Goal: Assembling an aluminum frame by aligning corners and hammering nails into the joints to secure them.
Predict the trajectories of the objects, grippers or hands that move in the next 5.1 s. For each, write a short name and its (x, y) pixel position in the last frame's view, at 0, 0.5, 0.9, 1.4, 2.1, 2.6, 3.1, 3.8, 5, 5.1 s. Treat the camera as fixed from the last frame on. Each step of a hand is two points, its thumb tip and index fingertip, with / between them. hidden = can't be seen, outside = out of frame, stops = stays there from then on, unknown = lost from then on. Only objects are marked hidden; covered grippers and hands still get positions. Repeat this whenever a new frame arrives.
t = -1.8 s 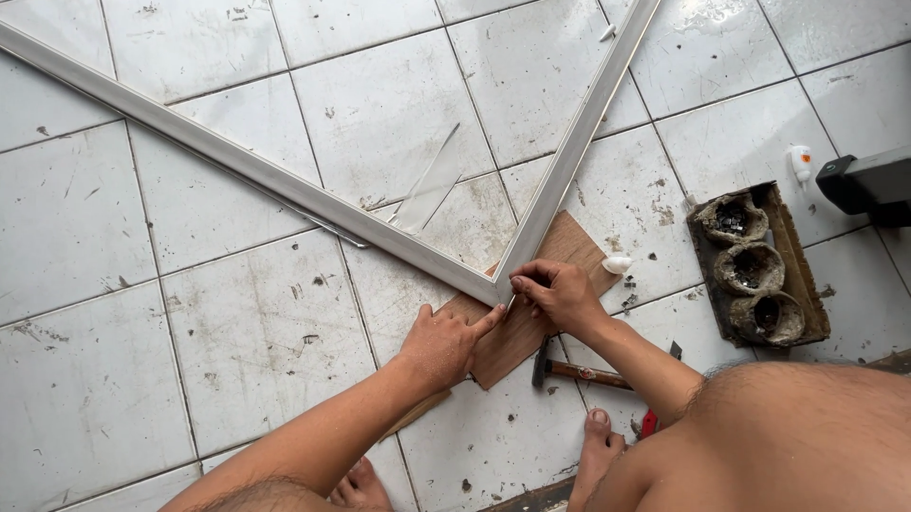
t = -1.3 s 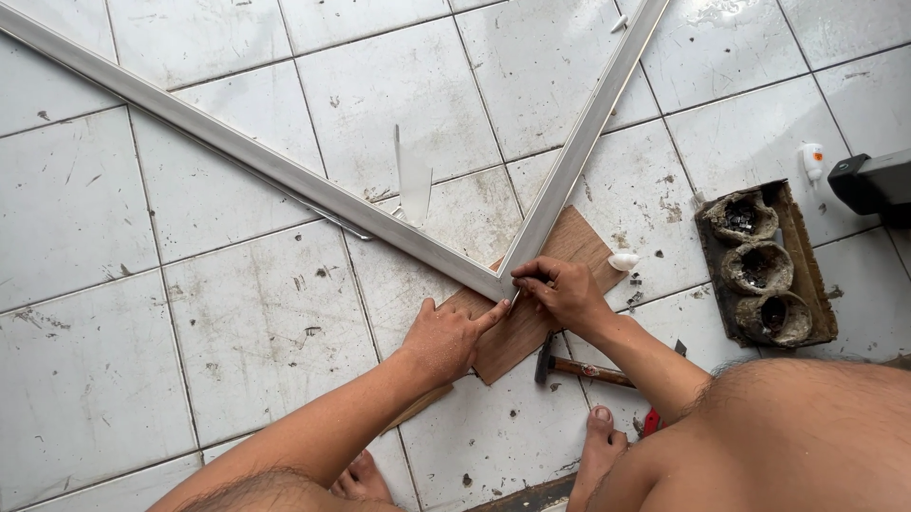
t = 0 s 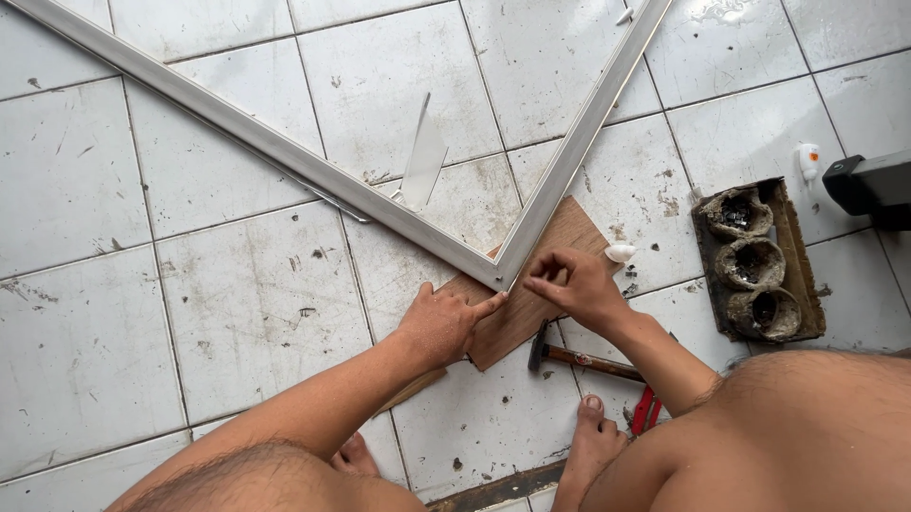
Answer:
aluminum frame: (467, 262) (467, 262) (467, 262) (467, 262) (467, 262) (467, 262) (470, 268) (488, 272) (408, 224) (395, 231)
hammer with wooden handle: (574, 358) (555, 299) (538, 308) (530, 312) (542, 303) (530, 311) (591, 358) (577, 361) stops
left hand: (466, 329)/(500, 294) (471, 331)/(502, 300) (471, 332)/(500, 304) (471, 329)/(502, 306) (471, 326)/(498, 306) (472, 324)/(498, 307) (474, 304)/(467, 310) (436, 261)/(461, 234) (137, 283)/(203, 294) (114, 293)/(174, 293)
right hand: (528, 286)/(535, 277) (552, 310)/(554, 287) (545, 317)/(522, 283) (536, 322)/(511, 287) (541, 312)/(522, 271) (533, 320)/(510, 282) (591, 356)/(609, 369) (546, 222)/(537, 229) (556, 100)/(526, 100) (560, 86)/(535, 87)

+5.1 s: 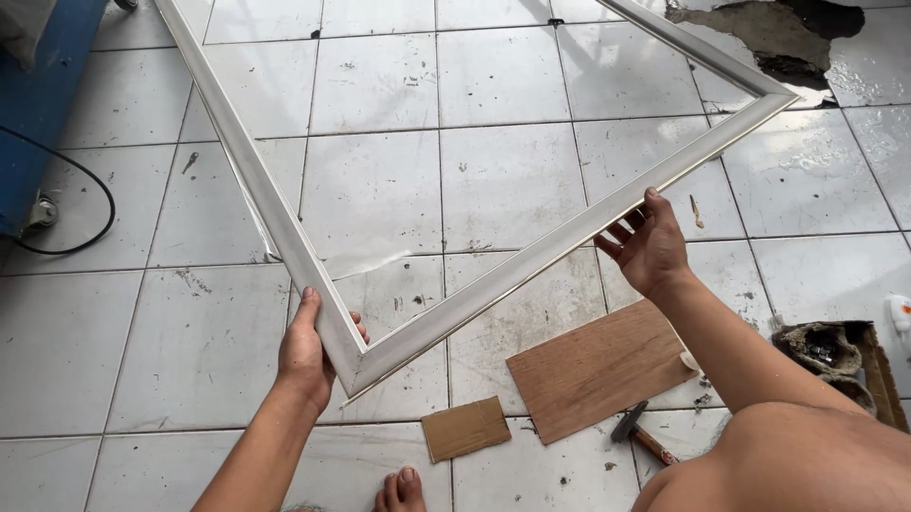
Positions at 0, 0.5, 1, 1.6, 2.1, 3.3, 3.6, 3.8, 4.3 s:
aluminum frame: (491, 289) (495, 292) (478, 308) (477, 298) (487, 315) (403, 281) (394, 281) (385, 268) (383, 262)
left hand: (305, 287)/(332, 299) (274, 317)/(290, 342) (247, 335)/(261, 355) (250, 334)/(232, 362) (255, 331)/(238, 356) (241, 186)/(220, 190) (226, 192)/(201, 180) (290, 171)/(276, 149) (510, 321)/(525, 294)
right hand: (650, 193)/(628, 192) (592, 228)/(581, 236) (627, 161)/(640, 156) (632, 156)/(643, 136) (677, 170)/(692, 146) (647, 256)/(676, 241) (621, 261)/(654, 253) (611, 259)/(639, 255) (610, 270)/(622, 268)

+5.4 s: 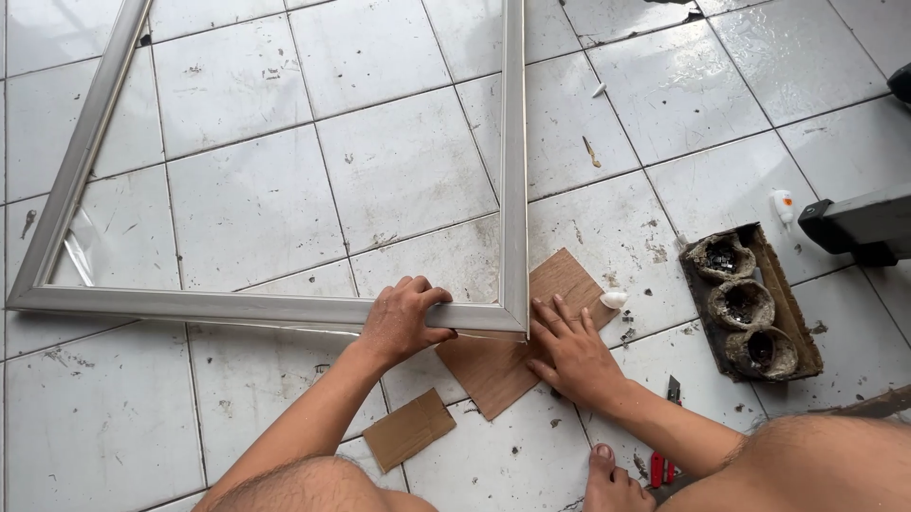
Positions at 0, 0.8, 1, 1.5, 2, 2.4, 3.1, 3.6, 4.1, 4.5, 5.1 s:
small nail: hidden (625, 322) (629, 335) (515, 319) (505, 309) (550, 301) (547, 303) (525, 287) (509, 295) (494, 310) (496, 313)
left hand: (451, 333)/(447, 302) (498, 374)/(498, 326) (496, 378)/(501, 328) (492, 388)/(505, 330) (488, 388)/(506, 329) stops
right hand: (531, 361)/(525, 321) (644, 339)/(639, 326) (640, 338)/(636, 333) (521, 320)/(513, 311) (512, 312)/(510, 308) (556, 296)/(546, 281) (550, 308)/(551, 306) (525, 287)/(530, 289) (509, 303)/(508, 295) (508, 315)/(496, 307) (507, 312)/(484, 290)

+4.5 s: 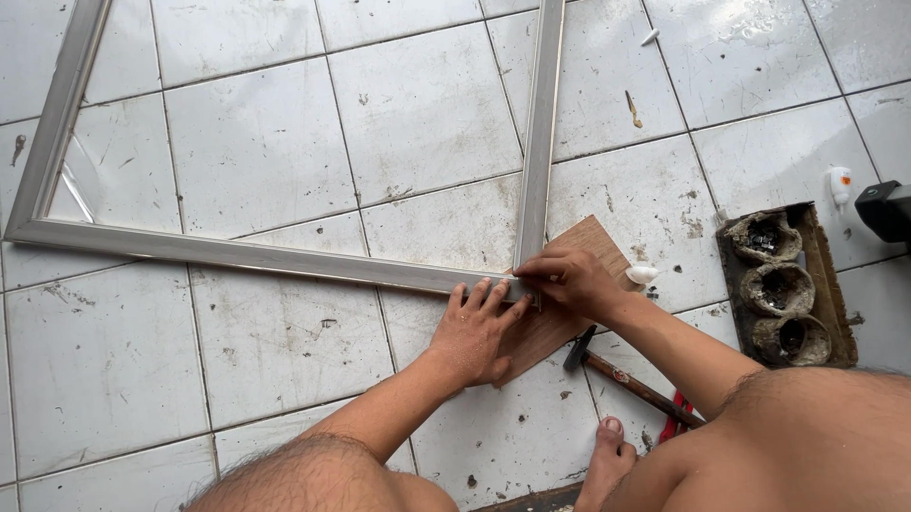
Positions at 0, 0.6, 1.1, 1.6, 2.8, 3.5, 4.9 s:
hammer with wooden handle: (621, 377) (621, 377) (621, 377) (632, 382) (565, 300) (556, 307) (622, 357)
right hand: (530, 281)/(518, 272) (529, 278)/(507, 252) (551, 283)/(552, 273) (595, 370)/(606, 371) (553, 302)/(540, 266) (547, 311)/(528, 282) (609, 330)/(627, 360)

